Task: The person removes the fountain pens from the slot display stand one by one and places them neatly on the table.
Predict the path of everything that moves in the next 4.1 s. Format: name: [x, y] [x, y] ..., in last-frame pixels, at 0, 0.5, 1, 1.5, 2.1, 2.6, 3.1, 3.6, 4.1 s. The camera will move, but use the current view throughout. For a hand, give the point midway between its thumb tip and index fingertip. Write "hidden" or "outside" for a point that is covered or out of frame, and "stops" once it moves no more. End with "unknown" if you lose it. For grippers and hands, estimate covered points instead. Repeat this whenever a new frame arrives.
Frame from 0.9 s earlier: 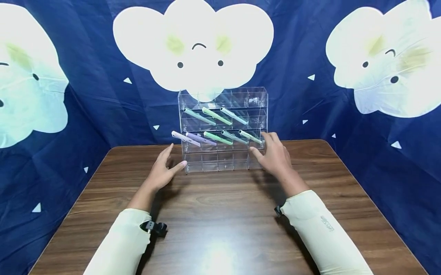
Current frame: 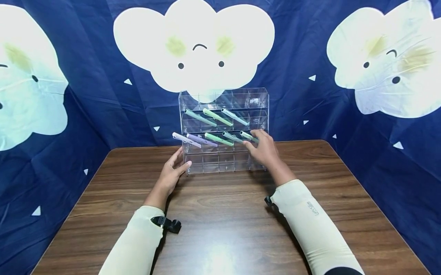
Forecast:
white fountain pen: [251, 138] [250, 138] [251, 137] [251, 134] [249, 127] [244, 134] [234, 151] [220, 169] [211, 185]
right hand: [242, 137] [242, 137] [244, 137] [244, 134] [241, 125] [236, 133] [226, 143] [211, 156] [203, 173]

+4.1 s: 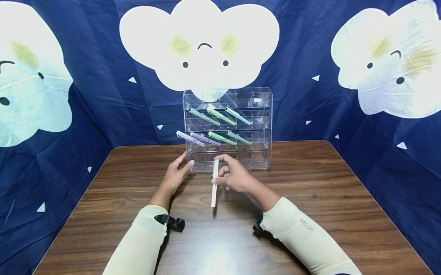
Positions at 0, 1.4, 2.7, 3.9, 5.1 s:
white fountain pen: [215, 183] [205, 201] stops
right hand: [206, 172] [197, 191] [195, 188] [214, 158] [231, 136]

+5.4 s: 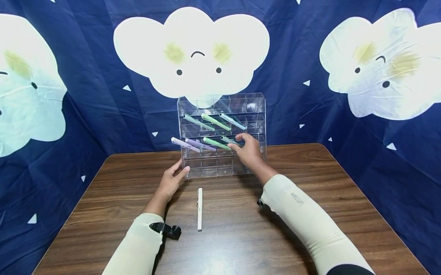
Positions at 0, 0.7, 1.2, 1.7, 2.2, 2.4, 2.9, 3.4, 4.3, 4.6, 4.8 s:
teal fountain pen: [233, 143] [233, 143] [231, 142] [231, 138] [230, 132] [233, 130] [237, 140] [230, 165] [215, 191] [212, 199] [209, 201]
right hand: [226, 141] [223, 142] [222, 142] [224, 140] [223, 133] [224, 130] [227, 139] [218, 150] [205, 179] [201, 187] [199, 190]

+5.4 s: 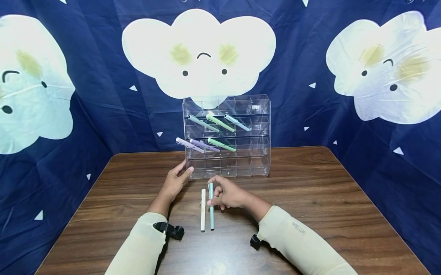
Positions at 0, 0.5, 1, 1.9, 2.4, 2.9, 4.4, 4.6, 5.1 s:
right hand: [201, 194] [201, 197] [201, 198] [202, 196] [204, 190] [206, 177] [211, 144] stops

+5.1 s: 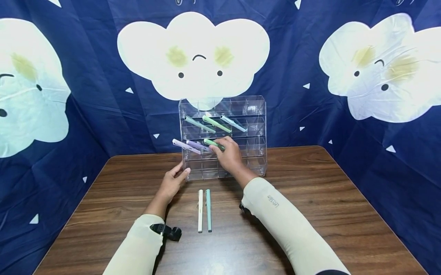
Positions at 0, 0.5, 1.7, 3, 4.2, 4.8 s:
green fountain pen: [217, 145] [217, 142] [224, 149] [219, 196] [217, 209] [215, 209]
right hand: [205, 144] [208, 140] [216, 146] [211, 184] [208, 198] [208, 198]

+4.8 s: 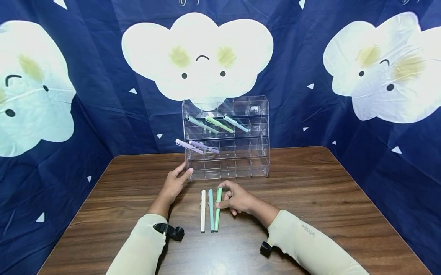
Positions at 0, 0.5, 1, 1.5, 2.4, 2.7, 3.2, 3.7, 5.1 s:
right hand: [210, 198] [210, 198] [210, 198] [211, 196] [205, 178] [201, 162] [198, 147] [195, 146] [194, 140]

